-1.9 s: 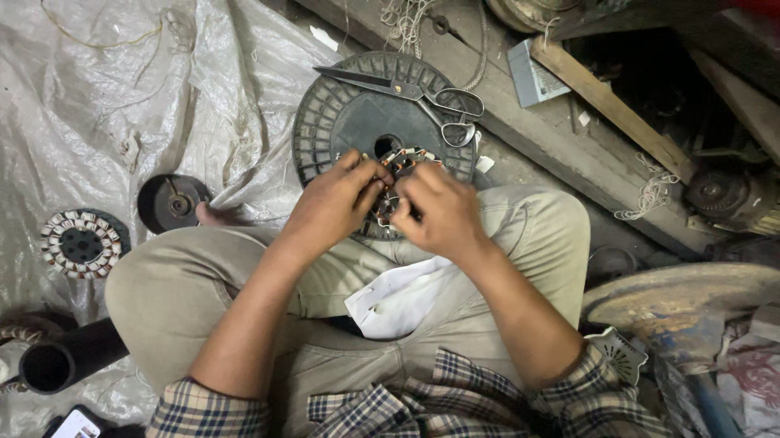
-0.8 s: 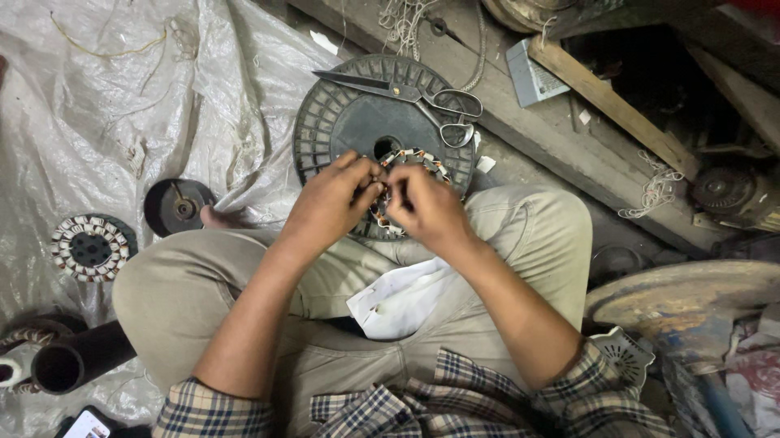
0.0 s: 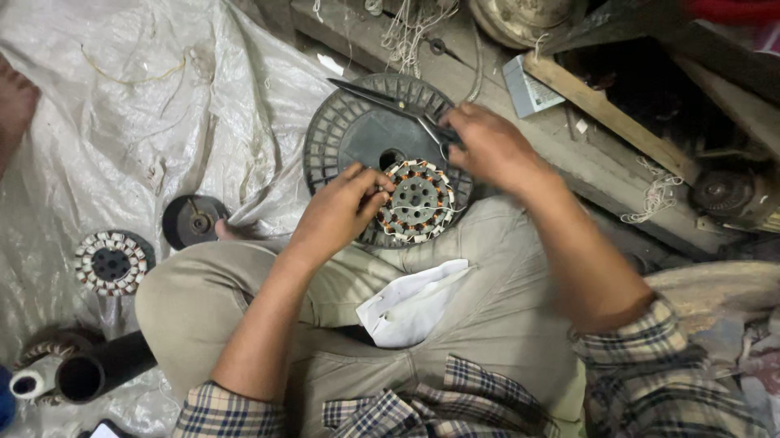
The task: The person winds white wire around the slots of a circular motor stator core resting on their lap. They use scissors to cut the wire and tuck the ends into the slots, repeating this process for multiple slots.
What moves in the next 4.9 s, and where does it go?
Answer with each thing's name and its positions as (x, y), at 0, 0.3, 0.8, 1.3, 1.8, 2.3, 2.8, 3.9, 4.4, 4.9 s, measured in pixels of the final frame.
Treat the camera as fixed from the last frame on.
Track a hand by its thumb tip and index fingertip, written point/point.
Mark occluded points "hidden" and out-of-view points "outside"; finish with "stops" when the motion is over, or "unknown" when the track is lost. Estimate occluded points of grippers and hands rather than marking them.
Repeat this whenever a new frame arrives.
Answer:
large metal scissors: (414, 114) (477, 184) (440, 291) (437, 289) (442, 288) (432, 287) (444, 287) (434, 287) (426, 286) (445, 280)
left hand: (387, 196)/(388, 185) (388, 196)/(389, 186) (388, 204)/(392, 183) (389, 212)/(396, 199) (390, 214)/(393, 193) (389, 217)/(392, 193) (387, 217)/(390, 193) (386, 216)/(386, 175) (387, 215)/(381, 184) (388, 217)/(383, 184)
right hand: (457, 153)/(448, 124) (484, 254)/(482, 237) (482, 331)/(455, 342) (477, 329)/(454, 339) (470, 321)/(466, 340) (445, 329)/(453, 342) (473, 309)/(472, 341) (460, 314)/(465, 346) (431, 328)/(441, 341) (499, 288)/(488, 333)

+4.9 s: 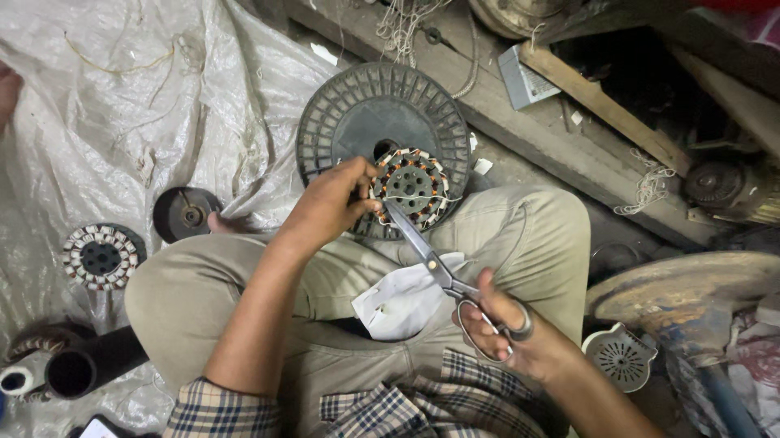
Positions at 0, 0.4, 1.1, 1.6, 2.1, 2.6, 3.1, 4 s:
right hand: (492, 275)/(481, 320) (419, 322)/(447, 327) (463, 296)/(476, 324) (428, 305)/(468, 295) (468, 276)/(456, 313) (488, 304)/(469, 327) (507, 289)/(477, 330) (441, 314)/(465, 329)

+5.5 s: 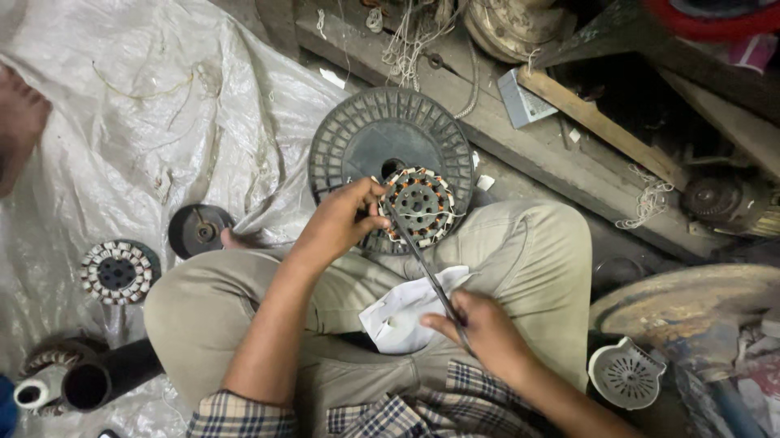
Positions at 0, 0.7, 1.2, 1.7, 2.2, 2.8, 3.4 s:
large metal scissors: (431, 280) (445, 286) (443, 290) (442, 289) (441, 286) (436, 290) (422, 295)
right hand: (427, 321)/(456, 326) (504, 301)/(481, 350) (505, 305)/(476, 352) (500, 307)/(470, 351) (488, 312)/(473, 344) (439, 344)/(458, 351) (419, 345)/(429, 348)

